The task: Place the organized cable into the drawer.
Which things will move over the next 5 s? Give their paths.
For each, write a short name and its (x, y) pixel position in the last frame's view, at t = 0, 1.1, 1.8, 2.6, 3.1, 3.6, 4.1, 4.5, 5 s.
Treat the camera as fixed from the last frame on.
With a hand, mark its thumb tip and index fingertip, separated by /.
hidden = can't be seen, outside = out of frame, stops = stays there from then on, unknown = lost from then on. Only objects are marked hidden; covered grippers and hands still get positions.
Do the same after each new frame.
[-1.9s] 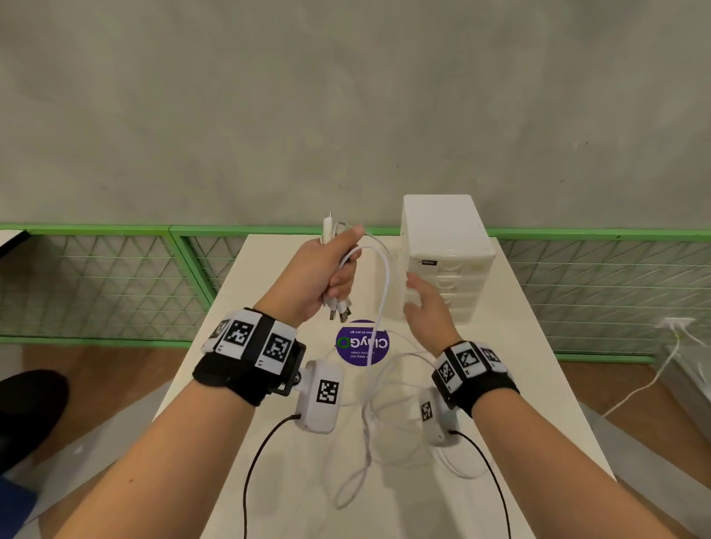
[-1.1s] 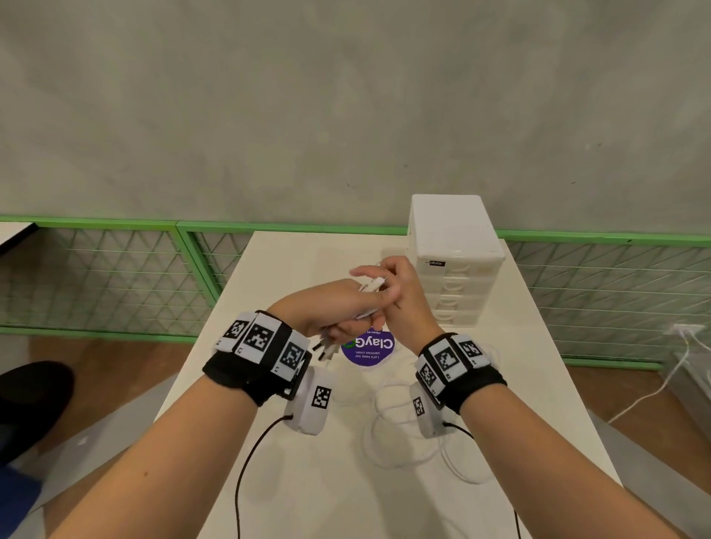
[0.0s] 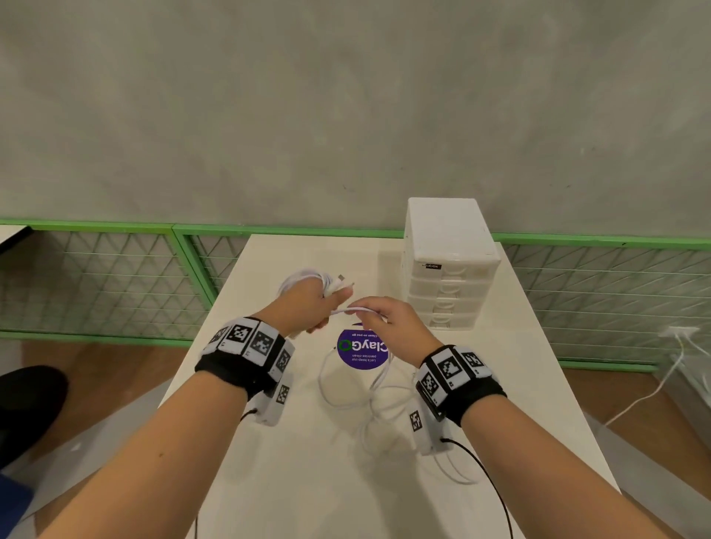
bundle of white cables: (315, 289) (288, 266) (313, 266) (300, 248) (344, 299) (348, 248) (300, 251) (347, 318) (335, 259)
left hand: (352, 289)/(327, 316) (318, 256)/(312, 273) (349, 261)/(327, 284) (337, 254)/(322, 265) (378, 286)/(358, 327) (333, 186)/(365, 242) (322, 221)/(338, 253) (378, 278)/(358, 322) (342, 221)/(344, 255)
right hand: (359, 312)/(345, 315) (405, 288)/(399, 278) (392, 285)/(380, 290) (378, 284)/(383, 254) (384, 256)/(372, 255) (370, 295)/(362, 304) (332, 326)/(325, 331) (358, 305)/(365, 284) (383, 324)/(376, 330)

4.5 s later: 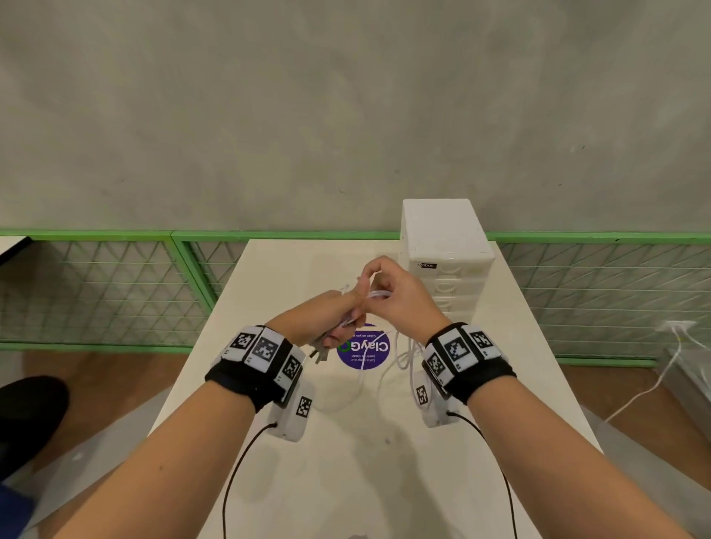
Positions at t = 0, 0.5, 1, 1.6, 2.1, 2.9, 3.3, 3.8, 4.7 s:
bundle of white cables: (344, 317) (332, 259) (317, 233) (335, 281) (357, 311) (320, 238) (314, 277) (283, 273) (351, 305)
left hand: (373, 277)/(355, 321) (336, 222)/(339, 254) (298, 192)/(337, 208) (366, 265)/(346, 304) (389, 293)/(369, 325) (338, 209)/(335, 228) (354, 293)/(324, 313) (320, 283)/(293, 307) (366, 333)/(345, 332)
right hand: (355, 304)/(361, 283) (380, 323)/(373, 329) (355, 338)/(353, 349) (345, 302)/(344, 307) (370, 295)/(361, 295) (346, 328)/(358, 337) (348, 318)/(349, 319) (429, 324)/(425, 332) (377, 278)/(361, 277)

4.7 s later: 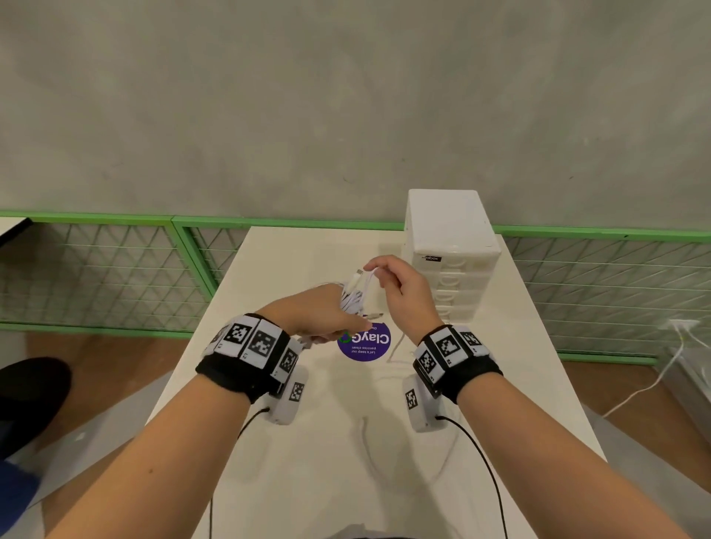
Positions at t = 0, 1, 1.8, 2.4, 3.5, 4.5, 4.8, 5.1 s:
bundle of white cables: (353, 298) (321, 275) (332, 240) (312, 288) (370, 357) (513, 290) (511, 284) (507, 282)
left hand: (367, 327)/(346, 325) (353, 252)/(336, 296) (342, 202)/(347, 232) (343, 262)/(330, 307) (416, 340)/(389, 358) (443, 314)/(449, 314) (444, 310)/(448, 316) (443, 334)/(444, 331)
right hand: (380, 270)/(364, 269) (330, 299)/(336, 295) (366, 310)/(356, 319) (340, 296)/(332, 293) (391, 293)/(386, 307) (497, 254)/(491, 246) (492, 256)/(491, 248) (492, 252)/(490, 247)

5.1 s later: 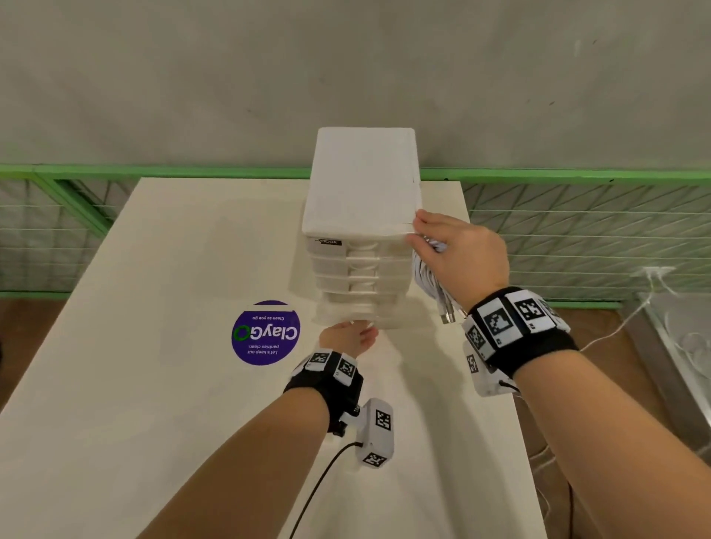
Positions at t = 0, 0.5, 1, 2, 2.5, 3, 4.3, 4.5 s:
bundle of white cables: (430, 276) (421, 281) (407, 294) (362, 320) (361, 316) (358, 322) (354, 305) (351, 304)
translucent white plastic drawer: (361, 310) (358, 336) (359, 341) (362, 329) (362, 329) (362, 336) (361, 313) (364, 312)
left hand: (365, 326)/(365, 324) (372, 370)/(369, 373) (370, 381)/(367, 393) (371, 344)/(364, 319) (360, 348)/(369, 321) (297, 211)/(279, 206) (345, 217)/(319, 192) (344, 217)/(318, 192)
right hand: (411, 233)/(412, 223) (413, 232)/(417, 218) (417, 252)/(422, 239) (378, 334)/(377, 303) (358, 361)/(370, 322) (346, 371)/(369, 333) (353, 332)/(356, 299) (352, 332)/(340, 296)

